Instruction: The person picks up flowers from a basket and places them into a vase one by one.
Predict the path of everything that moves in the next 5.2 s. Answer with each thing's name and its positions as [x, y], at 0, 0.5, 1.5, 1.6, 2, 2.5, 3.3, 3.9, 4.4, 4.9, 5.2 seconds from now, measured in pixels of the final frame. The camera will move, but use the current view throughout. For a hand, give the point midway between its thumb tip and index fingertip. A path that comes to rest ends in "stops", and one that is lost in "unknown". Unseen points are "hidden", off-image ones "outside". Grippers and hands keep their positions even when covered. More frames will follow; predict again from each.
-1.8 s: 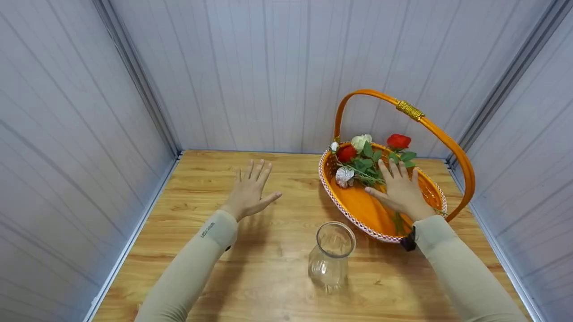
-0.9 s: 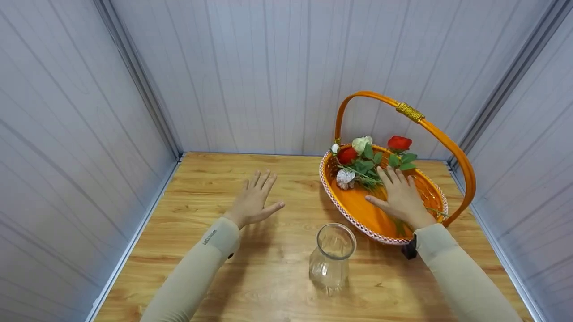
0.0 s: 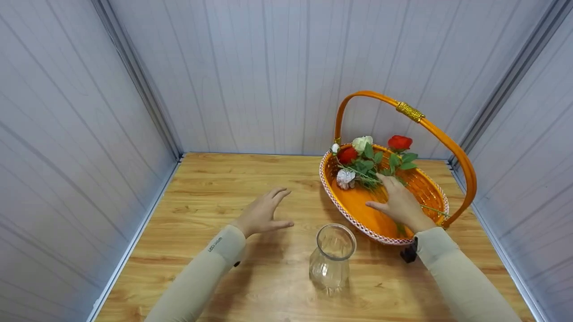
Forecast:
clear glass vase: [332, 260] [332, 260] [332, 260] [332, 260] [332, 260] [332, 260] [332, 260] [332, 260] [332, 260] [322, 253] [315, 249]
left hand: [290, 204] [295, 212] [298, 230] [299, 233] [304, 240] [310, 246] [321, 255] [324, 258] [325, 258] [315, 252] [308, 247]
right hand: [368, 187] [362, 192] [354, 209] [354, 212] [354, 220] [354, 225] stops

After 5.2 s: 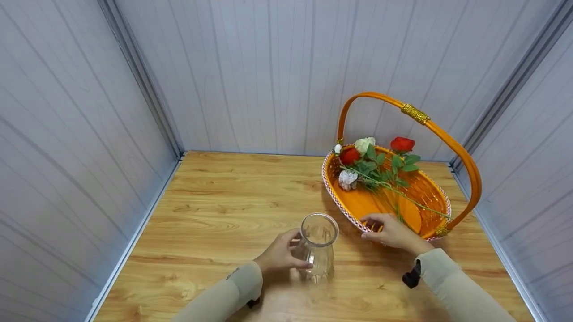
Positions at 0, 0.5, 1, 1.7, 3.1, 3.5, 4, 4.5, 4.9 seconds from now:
clear glass vase: [317, 250] [308, 241] [301, 235] stops
left hand: [310, 248] [302, 241] [295, 240] stops
right hand: [358, 228] [358, 228] [357, 228] [360, 220] [387, 191] [389, 192] [391, 192] stops

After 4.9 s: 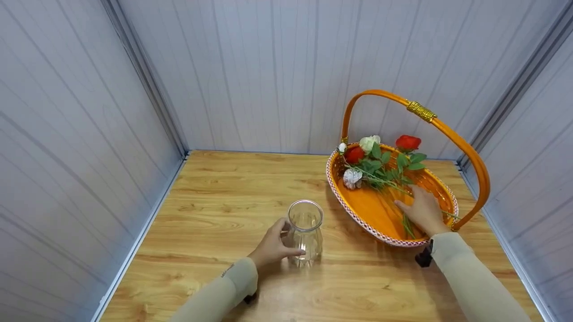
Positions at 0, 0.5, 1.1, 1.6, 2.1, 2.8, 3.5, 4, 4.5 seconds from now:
white flower with bud: [372, 177] [372, 177] [372, 177] [371, 174] [374, 169] [363, 164] [350, 159] [346, 150] [346, 140]
right hand: [399, 192] [399, 192] [404, 193] [404, 192] [401, 188] [390, 183] [375, 181] [369, 179] [363, 177]

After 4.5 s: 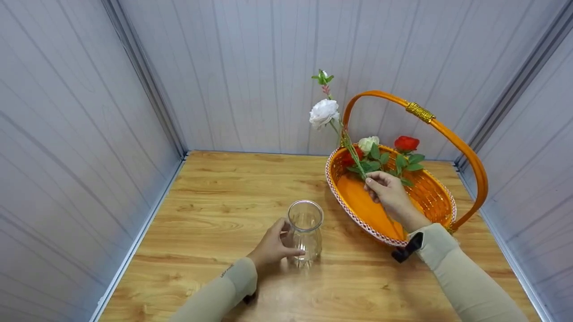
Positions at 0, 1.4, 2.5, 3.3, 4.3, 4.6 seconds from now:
white flower with bud: [346, 140] [335, 151] [342, 138] [337, 138] [323, 147] [318, 150]
right hand: [362, 178] [344, 188] [335, 172] [323, 169] [314, 178] [312, 181]

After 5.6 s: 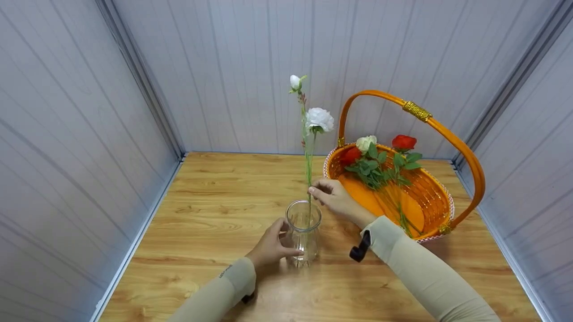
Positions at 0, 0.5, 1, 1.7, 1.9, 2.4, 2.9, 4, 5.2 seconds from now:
white flower with bud: [309, 164] [308, 176] [309, 187] [299, 186] stops
right hand: [307, 190] [306, 200] [309, 200] [320, 196] [325, 195] [337, 193] [349, 193] [370, 191] [376, 195]

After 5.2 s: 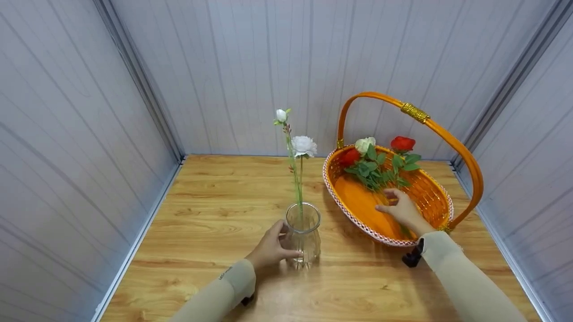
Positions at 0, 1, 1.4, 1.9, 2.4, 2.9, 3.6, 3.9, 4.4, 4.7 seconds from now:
light green rose: hidden hidden hidden [370, 181] [369, 175] [371, 168] [366, 159] [361, 156] [359, 154] [358, 151]
right hand: [376, 196] [376, 203] [380, 202] [381, 197] [381, 192] [380, 188] [371, 181] [365, 179] [352, 179] [349, 176]

